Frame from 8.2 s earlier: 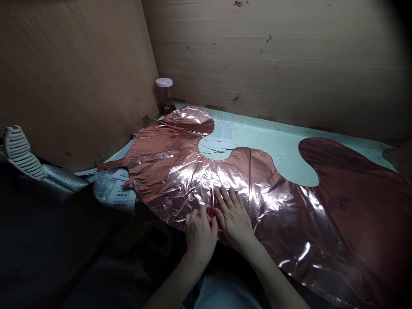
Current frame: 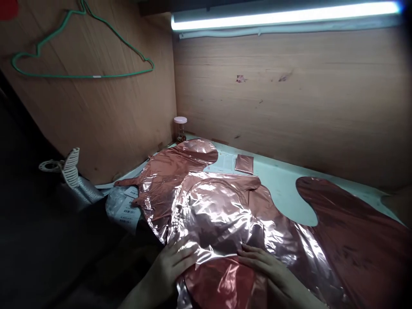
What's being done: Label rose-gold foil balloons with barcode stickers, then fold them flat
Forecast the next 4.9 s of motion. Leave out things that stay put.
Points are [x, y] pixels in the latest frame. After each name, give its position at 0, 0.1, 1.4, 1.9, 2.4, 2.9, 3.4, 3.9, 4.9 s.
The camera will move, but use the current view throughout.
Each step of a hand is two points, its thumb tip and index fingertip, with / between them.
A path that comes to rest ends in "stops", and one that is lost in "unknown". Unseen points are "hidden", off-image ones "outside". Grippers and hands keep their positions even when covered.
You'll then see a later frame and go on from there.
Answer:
rose-gold foil balloon: [220, 236] [220, 223] [227, 222] [223, 221] [223, 220] [231, 219] [228, 218] [231, 224] [226, 243]
left hand: [186, 264]/[199, 253] [192, 239]/[194, 244] [198, 254]/[213, 231] [188, 212]/[189, 218] [182, 211]/[183, 219] [226, 232]/[230, 215] [226, 233]/[227, 213] [224, 238]/[224, 228] [220, 226]/[229, 215]
right hand: [257, 266]/[240, 255] [252, 242]/[246, 244] [257, 251]/[241, 243] unknown

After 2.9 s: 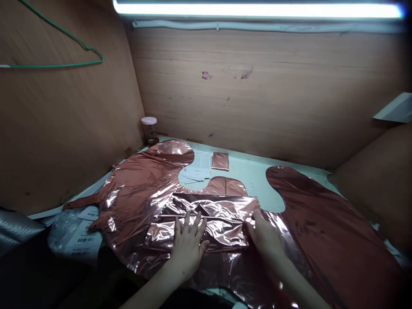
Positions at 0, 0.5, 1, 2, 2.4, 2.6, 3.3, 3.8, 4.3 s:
rose-gold foil balloon: [209, 223] [206, 221] [205, 228] [202, 254] [192, 261] [192, 269] [200, 224] [201, 286] [200, 281]
left hand: [205, 239]/[208, 220] [205, 240]/[205, 218] [203, 246]/[203, 235] [199, 235]/[207, 220] [173, 288]/[199, 258] [179, 286]/[195, 276] [186, 239]/[190, 220] [188, 303]/[203, 290] [190, 286]/[200, 277]
right hand: [242, 221]/[241, 227] [242, 220]/[247, 206] [209, 225]/[198, 219] [216, 270]/[202, 240] [213, 296]/[200, 267] [213, 292]/[195, 277] [212, 247]/[204, 226] outside/[209, 285] [226, 297]/[205, 275]

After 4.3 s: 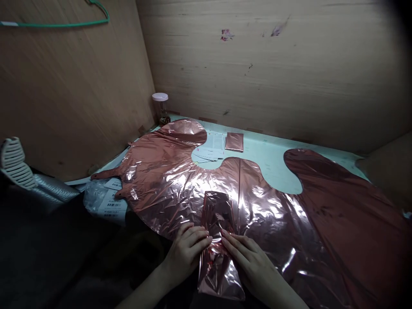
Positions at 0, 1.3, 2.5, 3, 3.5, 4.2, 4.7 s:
rose-gold foil balloon: [218, 244] [209, 214] [253, 145] stops
rose-gold foil balloon: [246, 210] [246, 210] [246, 210] [211, 188] [204, 193] [253, 206] [305, 233]
left hand: [206, 248]/[215, 242] [204, 211]/[207, 195] unknown
right hand: [238, 259]/[220, 240] [212, 217]/[209, 196] [242, 146]/[241, 140] [121, 174]/[127, 169] [123, 173]/[128, 168] [308, 194]/[302, 198] [309, 217]/[306, 207]

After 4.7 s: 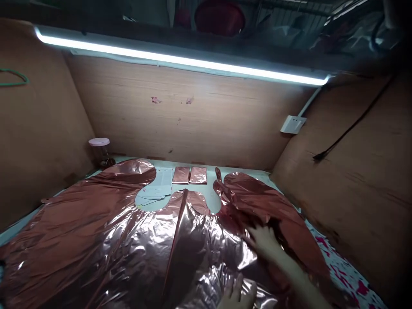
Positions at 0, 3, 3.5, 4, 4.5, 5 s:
rose-gold foil balloon: [248, 253] [156, 237] [142, 244] [162, 267] [164, 253] [170, 250]
left hand: [247, 300]/[254, 276] outside/[176, 295] unknown
right hand: [245, 236]/[243, 225] [176, 174]/[182, 181] [154, 230]/[143, 223] [187, 289]/[171, 287] [185, 267]/[191, 275] [205, 260]/[205, 275]

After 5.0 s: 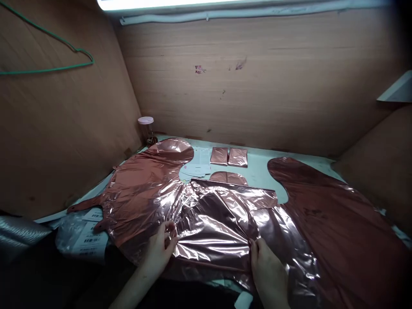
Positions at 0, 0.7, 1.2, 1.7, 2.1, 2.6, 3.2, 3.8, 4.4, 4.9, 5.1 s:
rose-gold foil balloon: [216, 223] [229, 232] [226, 235] [227, 240] [226, 237] [224, 237] [219, 246] [223, 254] [231, 237] [228, 260] [231, 281]
left hand: [175, 235]/[174, 225] [248, 267]/[245, 226] [166, 267]/[191, 246] unknown
right hand: [254, 240]/[254, 253] [264, 265]/[261, 257] [267, 255]/[258, 256] [262, 250]/[264, 258] [255, 241]/[262, 251] [229, 255]/[227, 231] [223, 233]/[216, 233] [231, 269]/[219, 263] [230, 264]/[220, 234] [251, 305]/[233, 267] outside/[234, 293]

